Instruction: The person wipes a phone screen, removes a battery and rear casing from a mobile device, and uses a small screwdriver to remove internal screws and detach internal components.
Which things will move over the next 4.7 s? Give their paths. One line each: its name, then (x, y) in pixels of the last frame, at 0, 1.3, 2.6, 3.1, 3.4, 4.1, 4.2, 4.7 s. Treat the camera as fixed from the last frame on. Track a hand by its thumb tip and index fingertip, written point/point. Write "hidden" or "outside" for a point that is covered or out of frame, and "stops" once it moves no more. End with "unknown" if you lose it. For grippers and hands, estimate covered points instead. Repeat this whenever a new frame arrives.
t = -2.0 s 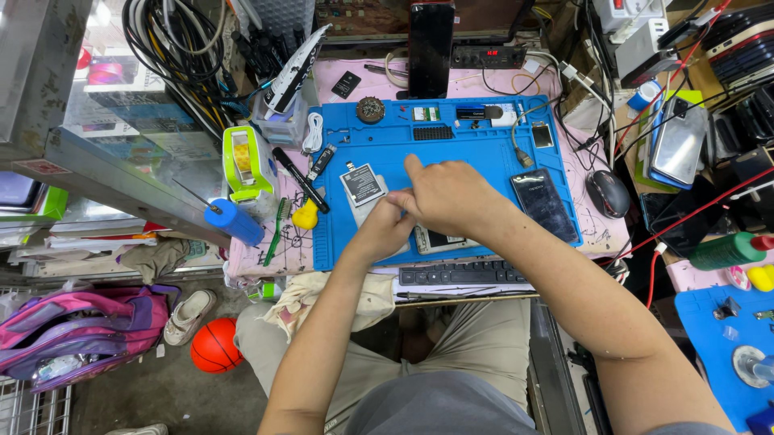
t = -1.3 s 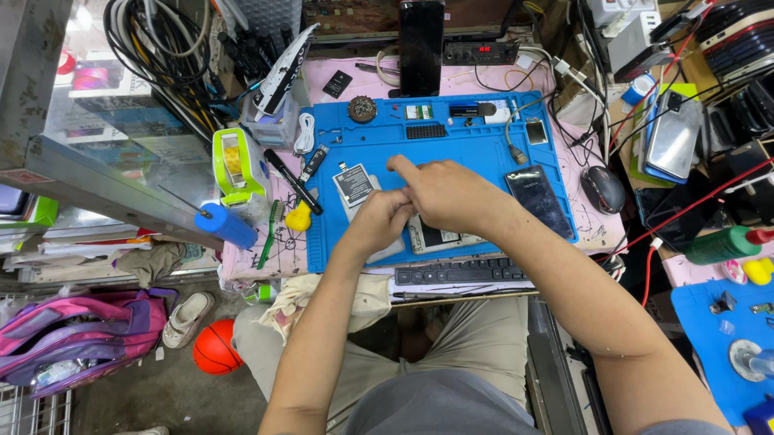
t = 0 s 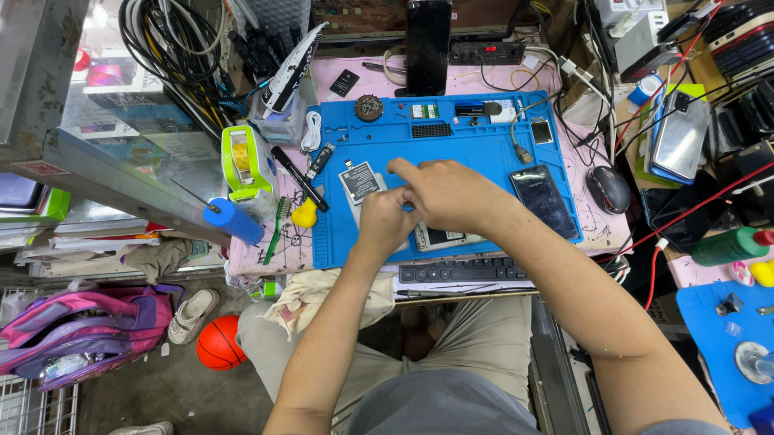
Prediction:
left hand: (425, 206)/(418, 202) (414, 217)/(415, 210) (411, 223)/(419, 214) (409, 222)/(417, 218) (407, 221)/(416, 217) (415, 222)/(411, 221) (423, 218)/(413, 217) (421, 229)/(400, 207)
right hand: (408, 201)/(395, 174) (429, 208)/(420, 201) (428, 216)/(427, 214) (403, 215)/(415, 211) (410, 215)/(401, 206) (395, 216)/(402, 198) (409, 219)/(398, 195) (405, 214)/(404, 202)

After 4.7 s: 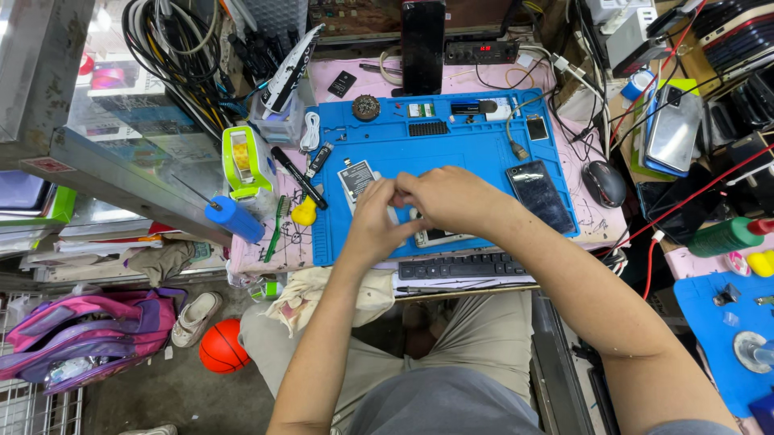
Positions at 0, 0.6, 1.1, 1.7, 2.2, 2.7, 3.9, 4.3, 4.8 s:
small screwdriver with red cap: hidden hidden hidden (449, 183) (455, 199) (429, 208) hidden hidden hidden
left hand: (423, 224)/(402, 203) (409, 228)/(415, 224) (407, 228)/(412, 217) (418, 214)/(413, 217) (393, 193)/(409, 185) (409, 227)/(423, 218) (420, 228)/(415, 223) (418, 225)/(410, 214) (424, 227)/(411, 190)
right hand: (406, 209)/(406, 197) (410, 215)/(411, 200) (412, 213)/(403, 199) (456, 187)/(451, 179) (462, 200)/(463, 193) (432, 217)/(433, 214) (421, 224)/(406, 209) (422, 224)/(396, 207) (408, 220)/(403, 203)

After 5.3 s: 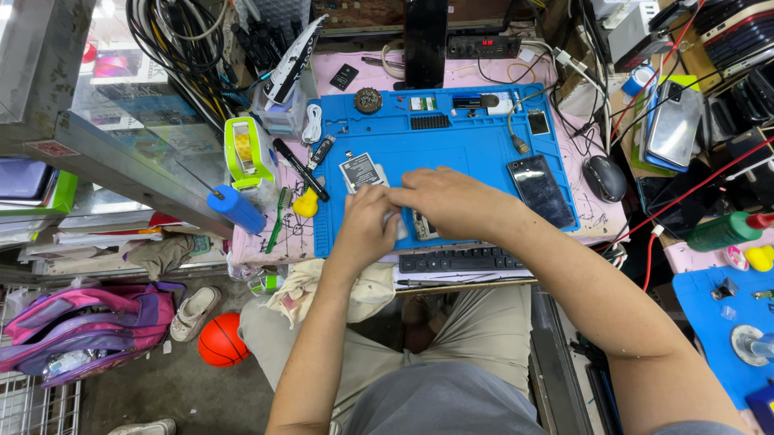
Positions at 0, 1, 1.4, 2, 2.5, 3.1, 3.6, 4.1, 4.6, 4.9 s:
left hand: (398, 217)/(402, 210) (420, 230)/(417, 220) (416, 228)/(415, 216) (423, 193)/(409, 190) (445, 180)/(456, 161) (463, 185)/(468, 180) (469, 188)/(462, 147) (471, 191)/(458, 176) (457, 195)/(458, 190) (456, 193)/(455, 189)
right hand: (428, 213)/(392, 201) (421, 215)/(415, 205) (417, 217)/(412, 209) (484, 183)/(481, 180) (481, 175)/(478, 170) (472, 183)/(463, 171) (468, 186)/(457, 166) (467, 191)/(462, 169) (462, 178)/(462, 167) (476, 178)/(472, 167)

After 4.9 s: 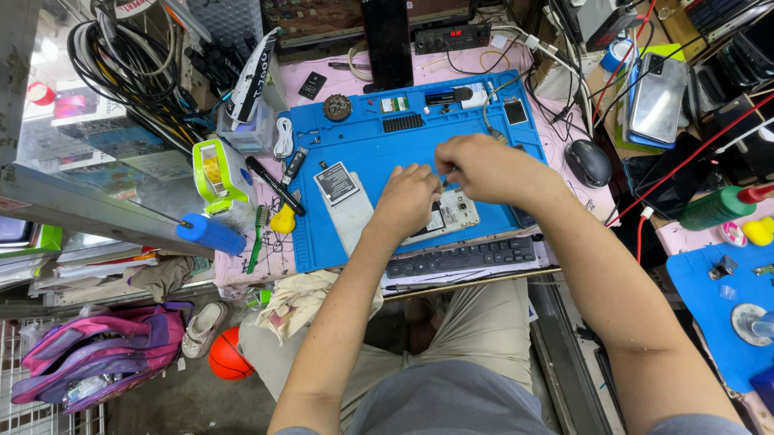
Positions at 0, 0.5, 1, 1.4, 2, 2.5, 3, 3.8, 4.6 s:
white smartphone with back cover removed: (444, 216) (444, 216) (444, 216) (440, 213) (437, 216) (423, 220) stops
small screwdriver with red cap: (446, 180) (480, 200) (494, 206) (495, 203) (471, 189) (427, 199) (416, 195) hidden hidden
left hand: (437, 197)/(436, 192) (433, 199)/(434, 189) (420, 176)/(413, 172) (418, 243)/(402, 193) (421, 251)/(407, 204) (418, 255)/(402, 206) (414, 257)/(397, 207) (414, 256)/(397, 204) (395, 204)/(398, 194)
right hand: (450, 184)/(445, 173) (484, 198)/(477, 189) (497, 206)/(495, 199) (501, 210)/(491, 201) (476, 199)/(477, 189) (431, 207)/(431, 198) (415, 200)/(413, 193) (396, 197)/(407, 191) (397, 199)/(382, 180)

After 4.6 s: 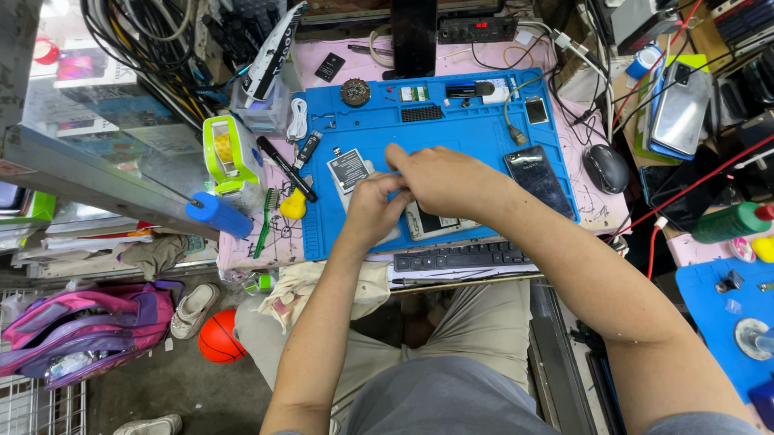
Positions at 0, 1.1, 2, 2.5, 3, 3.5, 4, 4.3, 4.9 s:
white smartphone with back cover removed: (438, 221) (438, 221) (438, 221) (451, 209) (458, 214) (459, 217) (462, 228) (464, 226) (442, 189)
small screwdriver with red cap: hidden (442, 166) (470, 197) (500, 211) (548, 202) (562, 188) (551, 182) (524, 183) (506, 184)
left hand: (411, 196)/(415, 187) (415, 199)/(409, 199) outside (430, 241)/(416, 190) (433, 239)/(422, 201) (432, 234)/(422, 201) (433, 241)/(426, 226) (433, 241)/(437, 222) (423, 221)/(416, 183)
right hand: (417, 191)/(403, 170) (449, 171)/(447, 164) (470, 202)/(470, 195) (491, 217)/(498, 212) (535, 207)/(539, 199) (557, 190)/(560, 182) (553, 189)/(550, 174) (531, 190)/(531, 177) (503, 204)/(509, 182)

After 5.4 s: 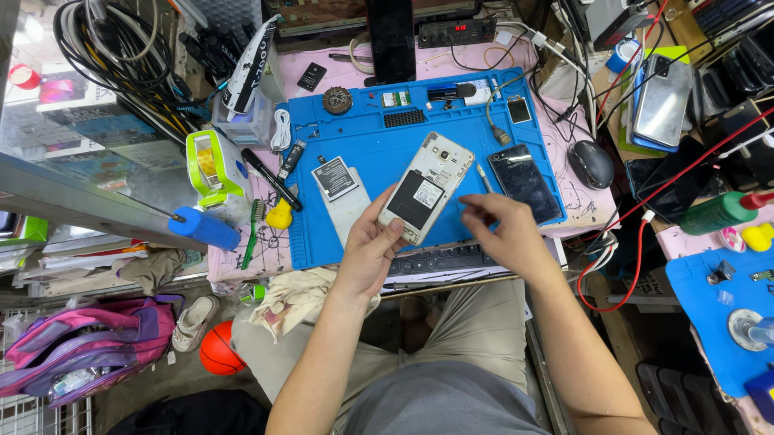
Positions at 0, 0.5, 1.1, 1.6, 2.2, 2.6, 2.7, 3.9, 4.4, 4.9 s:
white smartphone with back cover removed: (427, 188) (433, 197) (434, 201) (434, 201) (428, 222) (436, 212) stops
small screwdriver with red cap: (485, 180) (485, 180) (485, 180) (485, 180) (491, 190) (509, 172) (513, 174) (457, 197) stops
left hand: (399, 220)/(401, 188) (415, 231)/(406, 197) (436, 244)/(408, 200) (434, 247)/(404, 203) (411, 243)/(412, 201) (425, 254)/(417, 194) (425, 255)/(418, 194) (425, 245)/(418, 200) stops
right hand: (468, 219)/(463, 199) (465, 197)/(455, 192) (462, 197)/(460, 182) (462, 200)/(462, 190) (496, 212)/(505, 202) (516, 182)/(521, 171) (517, 180)/(522, 163) (453, 188)/(459, 186) (462, 204)/(463, 193) (469, 200)/(460, 194)

